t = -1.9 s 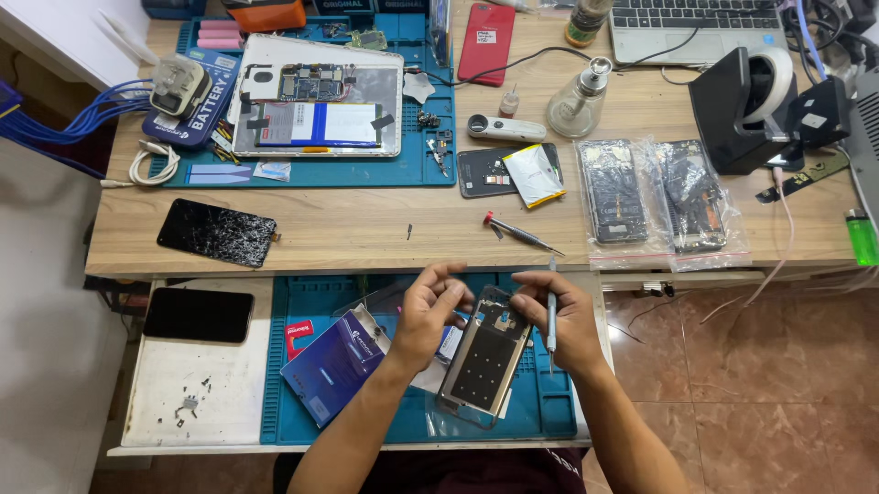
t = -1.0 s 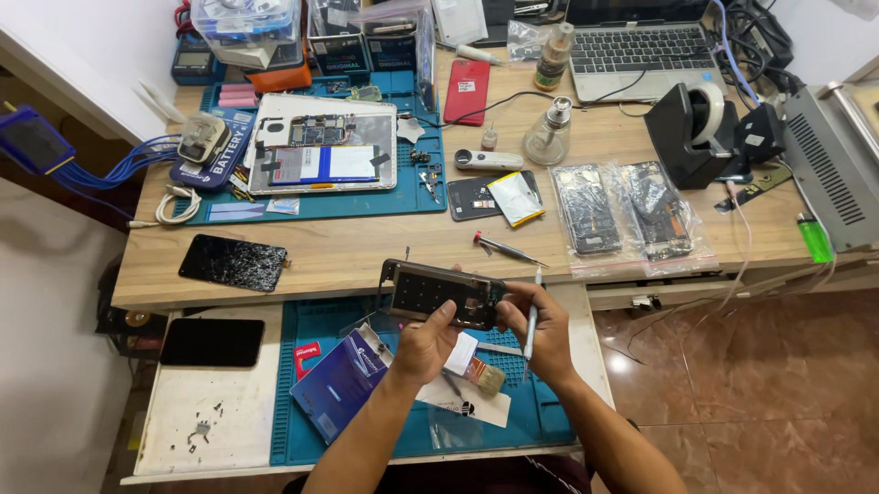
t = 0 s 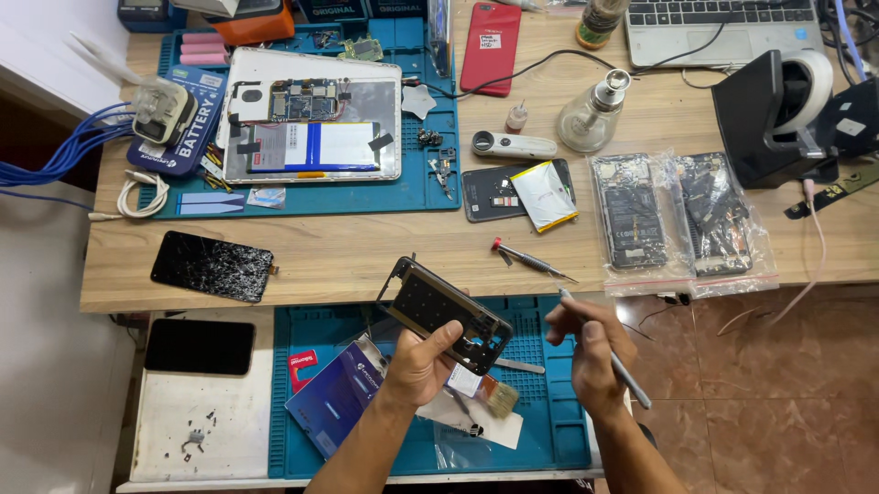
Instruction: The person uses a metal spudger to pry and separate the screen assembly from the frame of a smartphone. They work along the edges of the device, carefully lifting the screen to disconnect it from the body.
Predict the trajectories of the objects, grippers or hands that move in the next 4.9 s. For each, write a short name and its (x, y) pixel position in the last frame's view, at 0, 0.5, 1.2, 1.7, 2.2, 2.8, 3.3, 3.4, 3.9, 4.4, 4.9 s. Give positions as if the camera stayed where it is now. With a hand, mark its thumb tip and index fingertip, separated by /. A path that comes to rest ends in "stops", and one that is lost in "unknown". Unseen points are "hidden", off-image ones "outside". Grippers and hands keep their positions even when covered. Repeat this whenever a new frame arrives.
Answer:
black smartphone frame: (445, 316) (446, 319) (443, 322) (455, 364) (458, 371) (451, 327) (442, 316) (440, 316) (444, 321) (447, 324) (450, 326)
grey metal spudger: (607, 353) (570, 362) (578, 374) (574, 362) (573, 370) (580, 386) (556, 364) (557, 362) (561, 368) (561, 373) (560, 378)
left hand: (456, 324)/(461, 295) (461, 329)/(465, 306) (462, 333)/(464, 309) (459, 345)/(460, 342) (468, 349)/(465, 348) (467, 334)/(478, 309) (456, 320)/(467, 299) (456, 320)/(465, 299) (460, 327)/(473, 304) (464, 331)/(476, 304) (468, 336)/(476, 307)
right hand: (590, 325)/(565, 304) (530, 346)/(532, 331) (524, 350)/(524, 332) (542, 341)/(539, 316) (544, 340)/(534, 316) (532, 356)/(532, 334) (515, 343)/(513, 328) (514, 343)/(511, 328) (511, 347)/(509, 331) (511, 351)/(511, 335) (511, 352)/(511, 339)

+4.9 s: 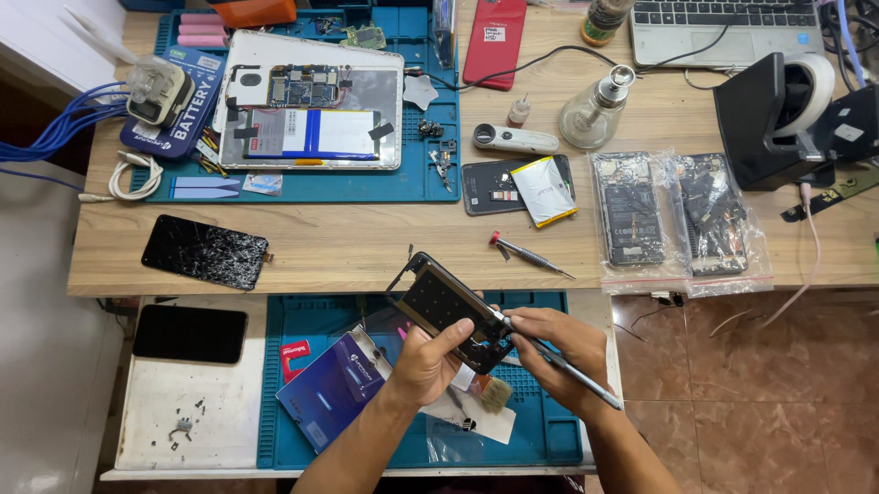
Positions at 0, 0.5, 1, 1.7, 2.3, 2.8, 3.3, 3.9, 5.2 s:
black smartphone frame: (450, 313) (452, 315) (467, 327) (489, 343) (489, 342) (442, 306) (445, 310) (447, 312) (451, 314)
left hand: (469, 323)/(477, 295) (472, 325)/(482, 304) (486, 339)/(495, 318) (509, 360)/(515, 326) (508, 359)/(515, 325) (459, 316)/(469, 289) (466, 324)/(465, 294) (469, 324)/(471, 290) (473, 328)/(472, 295)
right hand: (512, 337)/(513, 323) (512, 338)/(512, 327) (508, 330)/(508, 318) (514, 317)/(514, 306) (520, 319)/(519, 305) (509, 338)/(506, 323) (506, 332)/(501, 318) (507, 334)/(502, 318) (512, 335)/(508, 322)

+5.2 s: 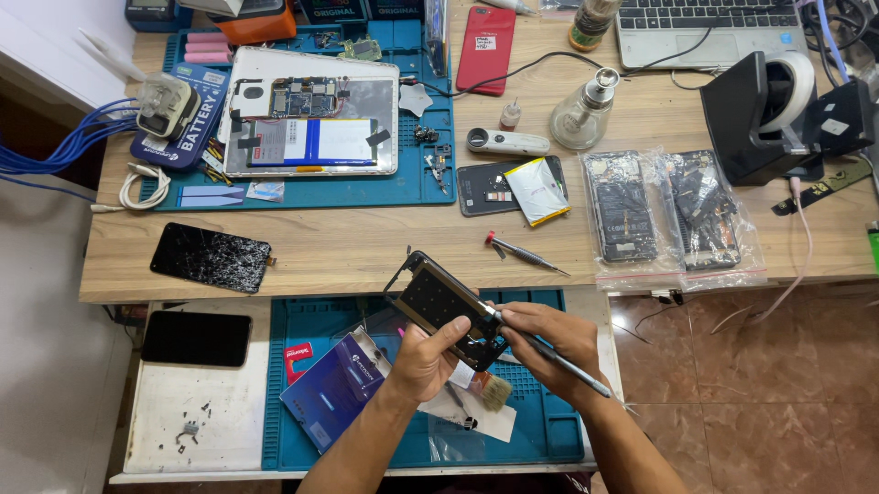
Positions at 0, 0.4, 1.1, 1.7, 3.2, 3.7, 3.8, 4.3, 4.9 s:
black smartphone frame: (448, 312) (447, 311) (449, 313) (449, 312) (451, 332) stops
grey metal spudger: (556, 357) (559, 360) (555, 359) (562, 363) (538, 342) (525, 339) stops
left hand: (469, 324)/(468, 292) (468, 324)/(467, 292) (469, 325)/(466, 293) (468, 324)/(469, 292) (427, 302)/(419, 272) (433, 301)/(426, 275) (429, 299)/(422, 273) (440, 301)/(435, 276) (434, 297)/(426, 272)
right hand: (505, 327)/(501, 314) (509, 329)/(504, 316) (507, 330)/(502, 317) (512, 332)/(507, 319) (486, 331)/(489, 314) (483, 321)/(485, 308) (486, 326)/(483, 308) (483, 319)/(485, 307) (488, 319)/(489, 298)

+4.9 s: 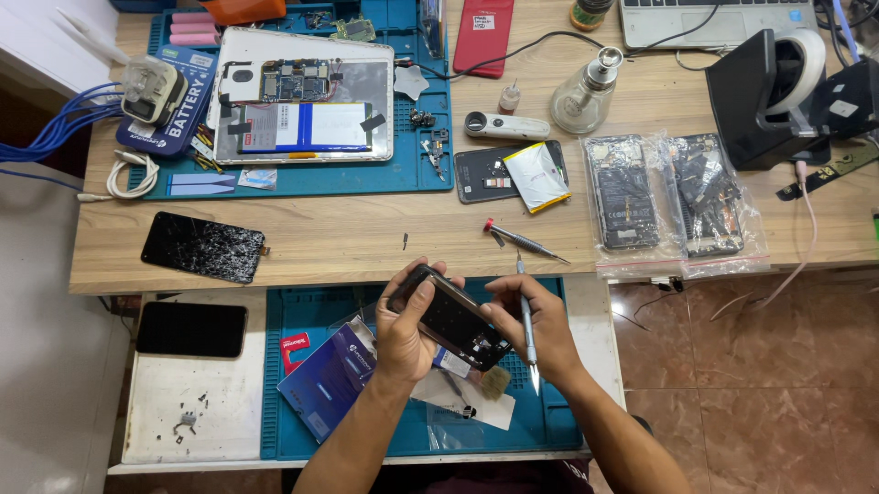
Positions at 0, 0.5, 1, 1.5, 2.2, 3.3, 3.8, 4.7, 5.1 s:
black smartphone frame: (452, 318) (449, 319) (450, 318) (456, 320) (470, 334) (496, 340) (513, 345) (501, 356) (497, 356)
grey metal spudger: (527, 324) (530, 323) (537, 320) (540, 318) (521, 319) (571, 313) (568, 313) (548, 319) (542, 324)
left hand: (431, 286)/(422, 260) (424, 283)/(417, 257) (423, 279)/(414, 255) (428, 282)/(420, 257) (457, 300)/(451, 275) (463, 327)/(476, 317) (494, 337)/(499, 326) (484, 324)/(495, 326) (483, 324)/(488, 329)
right hand: (486, 308)/(488, 286) (487, 309)/(487, 287) (488, 314)/(485, 285) (494, 289)/(487, 279) (481, 299)/(486, 287) (534, 291)/(535, 272) (531, 285)/(541, 261) (510, 295)/(515, 266) (503, 302)/(508, 272)

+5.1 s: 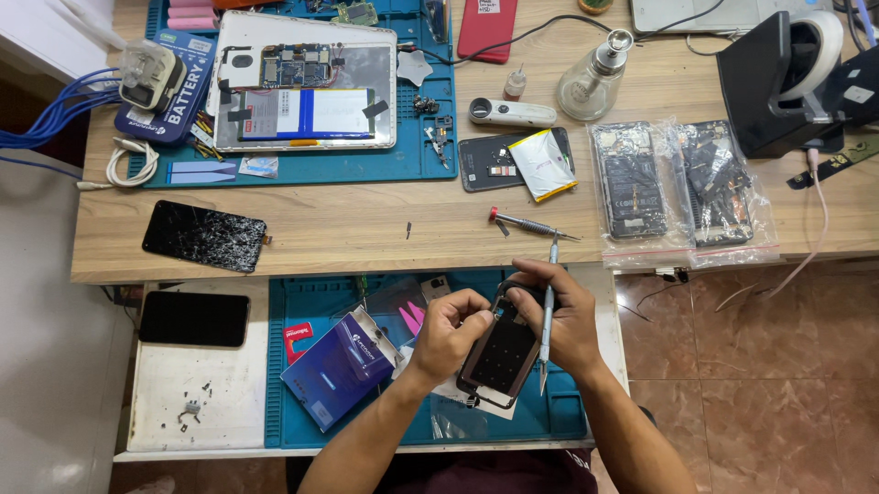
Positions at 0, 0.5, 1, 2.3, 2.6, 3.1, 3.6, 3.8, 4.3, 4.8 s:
black smartphone frame: (503, 346) (503, 346) (512, 343) (510, 347) (506, 348) (520, 331) (510, 341) (518, 335) (505, 345) (505, 348)
grey metal spudger: (548, 314) (548, 316) (561, 310) (560, 312) (556, 312) (579, 301) (568, 309) (581, 302) (561, 316) (561, 315)
left hand: (488, 314)/(493, 319) (488, 315)/(494, 320) (494, 333)/(506, 314) (500, 328)/(507, 319) (497, 305)/(501, 322) (494, 330)/(500, 312) (494, 303)/(493, 325) (496, 315)/(504, 309) (497, 312)/(492, 330) (493, 326)/(495, 326)
right hand: (509, 292)/(514, 261) (508, 290)/(514, 261) (521, 284)/(529, 254) (523, 285)/(531, 255) (517, 286)/(525, 257) (545, 272)/(558, 244) (530, 281)/(541, 250) (545, 274)/(554, 246) (522, 289)/(531, 259) (522, 286)/(531, 256)

